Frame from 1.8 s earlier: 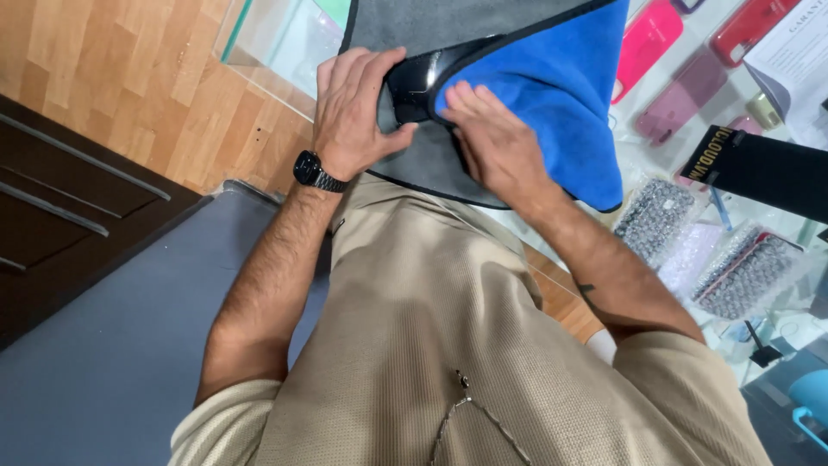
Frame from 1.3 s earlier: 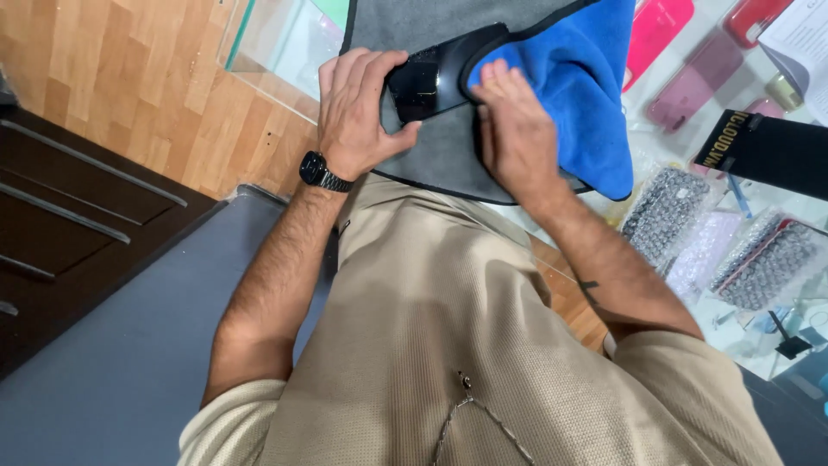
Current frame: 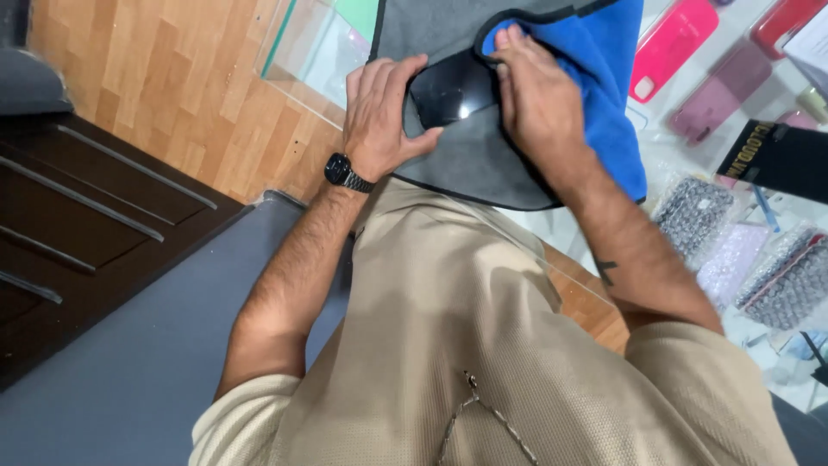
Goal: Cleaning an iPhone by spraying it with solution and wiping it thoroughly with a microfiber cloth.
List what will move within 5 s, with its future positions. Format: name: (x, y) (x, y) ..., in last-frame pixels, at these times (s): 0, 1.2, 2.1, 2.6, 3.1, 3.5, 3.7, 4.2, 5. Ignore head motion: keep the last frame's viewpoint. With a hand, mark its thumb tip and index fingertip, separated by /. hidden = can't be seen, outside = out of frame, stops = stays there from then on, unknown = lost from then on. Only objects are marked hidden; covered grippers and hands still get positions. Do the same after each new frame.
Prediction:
silver iPhone: (466, 85) (468, 73) (473, 73) (427, 88) (474, 81) (459, 80) (467, 72) (467, 76) (478, 80)
blue and gray microfiber cloth: (517, 93) (512, 89) (523, 83) (524, 83) (519, 90) (526, 81) (524, 72) (528, 75) (543, 97)
right hand: (499, 70)/(488, 51) (508, 110)/(498, 84) (503, 103)/(493, 84) (467, 111)/(459, 81) (517, 86)/(506, 64) (477, 86)/(477, 54) (499, 123)/(484, 102) (496, 82)/(492, 57) (614, 80)/(609, 55)

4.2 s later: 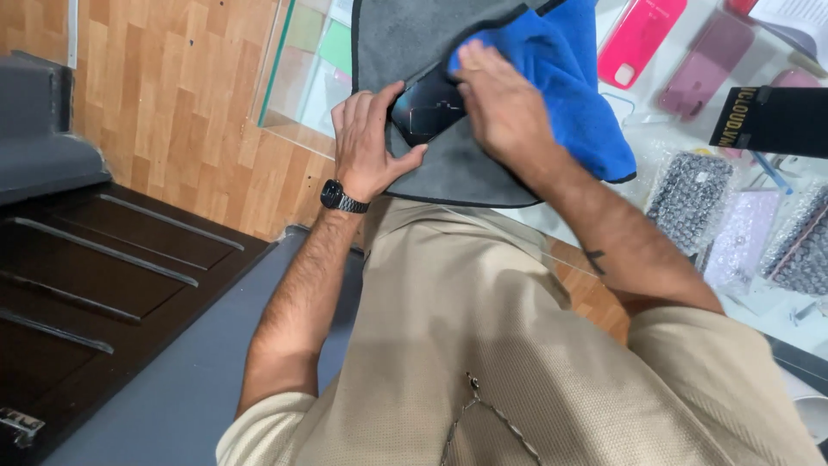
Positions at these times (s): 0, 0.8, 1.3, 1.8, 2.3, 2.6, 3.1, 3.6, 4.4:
silver iPhone: (437, 98) (448, 100) (454, 101) (452, 101) (449, 101) (446, 105) (439, 137) (479, 118) (443, 113)
blue and gray microfiber cloth: (492, 88) (509, 106) (520, 105) (508, 98) (504, 99) (506, 96) (516, 103) (524, 102) (487, 92)
left hand: (424, 148)/(401, 87) (421, 149)/(402, 92) (426, 152)/(403, 78) (424, 151)/(400, 71) (424, 152)/(402, 72) (422, 152)/(410, 87) (409, 102)/(441, 90) (492, 144)/(430, 62) (455, 158)/(413, 107)
right hand: (463, 99)/(455, 78) (571, 80)/(562, 57) (571, 66)/(552, 48) (501, 102)/(494, 80) (478, 102)/(468, 83) (486, 146)/(474, 133) (617, 67)/(594, 60) (611, 68)/(589, 58) (469, 120)/(454, 104)

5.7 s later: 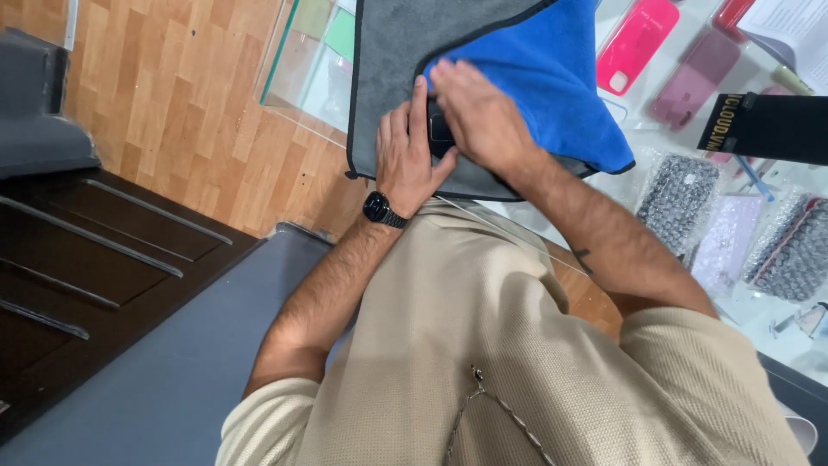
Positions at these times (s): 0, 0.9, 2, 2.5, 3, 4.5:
silver iPhone: (440, 123) (453, 95) (450, 78) (453, 90) (457, 81) (498, 119)
blue and gray microfiber cloth: (498, 80) (498, 79) (485, 84) (486, 87) (500, 77) (511, 64)
left hand: (456, 148)/(420, 86) (461, 146)/(416, 87) (463, 148)/(403, 88) (458, 146)/(400, 85) (462, 153)/(412, 82) (464, 167)/(445, 89)
right hand: (452, 97)/(444, 74) (471, 135)/(458, 118) (451, 153)/(437, 143) (460, 60)/(448, 42) (485, 130)/(469, 121) (648, 29)/(635, 6)

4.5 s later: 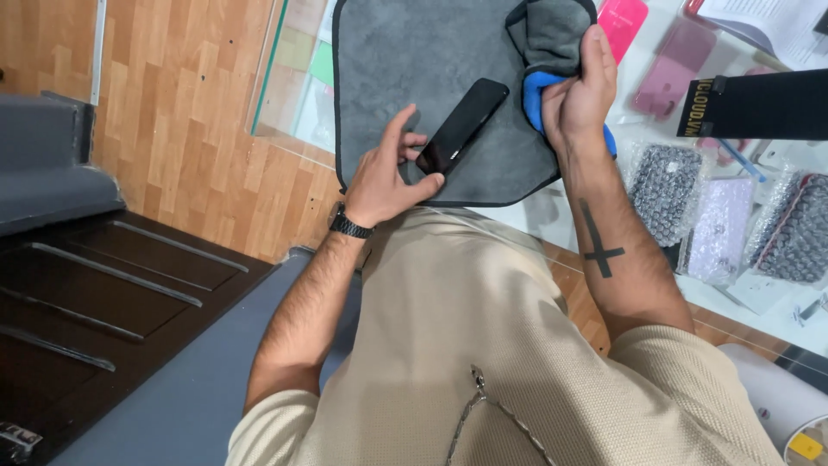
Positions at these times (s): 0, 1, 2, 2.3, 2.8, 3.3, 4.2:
silver iPhone: (462, 127) (405, 85) (408, 100) stops
blue and gray microfiber cloth: (472, 75) (447, 83) (445, 83) (436, 80) (439, 77) (443, 88) (436, 84)
left hand: (435, 175)/(409, 104) (410, 144)/(351, 82) (411, 147)/(364, 84) (408, 149)/(365, 89) (409, 148)/(369, 88) (409, 148)/(377, 95) (410, 145)/(374, 96)
right hand: (594, 30)/(580, 9) (402, 126)/(391, 113) (408, 80)/(402, 71) (425, 91)/(416, 73) (423, 81)/(420, 71) stops

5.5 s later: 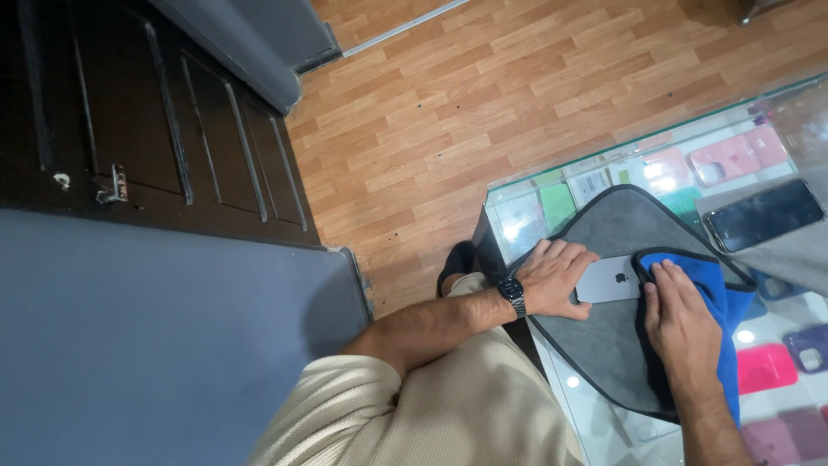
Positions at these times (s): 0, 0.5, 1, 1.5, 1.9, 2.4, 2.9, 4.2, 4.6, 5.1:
right hand: (651, 285)/(653, 266) (659, 268)/(665, 271) (651, 268)/(657, 274) (644, 274)/(649, 259) (643, 269)/(647, 255) (635, 276)/(636, 261) (651, 278)/(649, 259) (646, 258)/(646, 257) (649, 266)/(650, 265) (659, 276)/(664, 263)

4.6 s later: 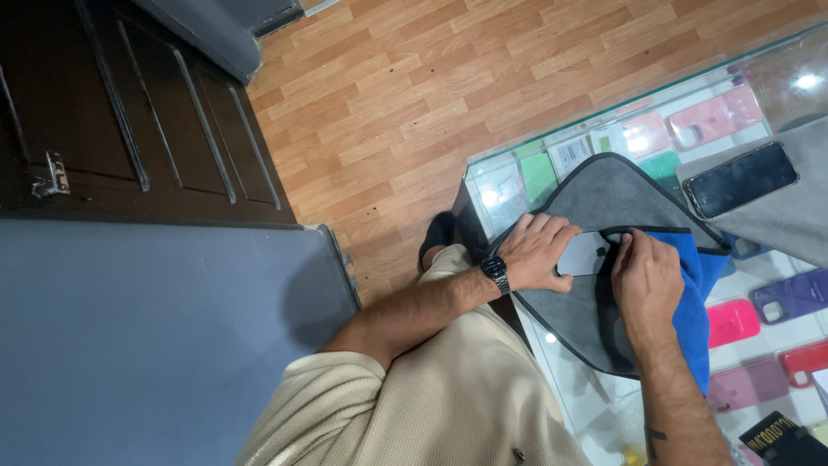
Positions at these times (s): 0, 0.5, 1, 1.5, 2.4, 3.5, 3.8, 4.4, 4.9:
blue and gray microfiber cloth: (621, 265) (622, 263) (623, 269) (625, 260) (621, 267) (647, 274) (636, 278) (631, 265) (621, 274)
right hand: (631, 239)/(632, 238) (641, 248)/(645, 235) (642, 250)/(643, 236) (637, 254)/(633, 239) (625, 271)/(627, 254) (610, 281)/(612, 267) (709, 275)/(703, 263) (632, 252)/(639, 239) (621, 260)/(628, 245)

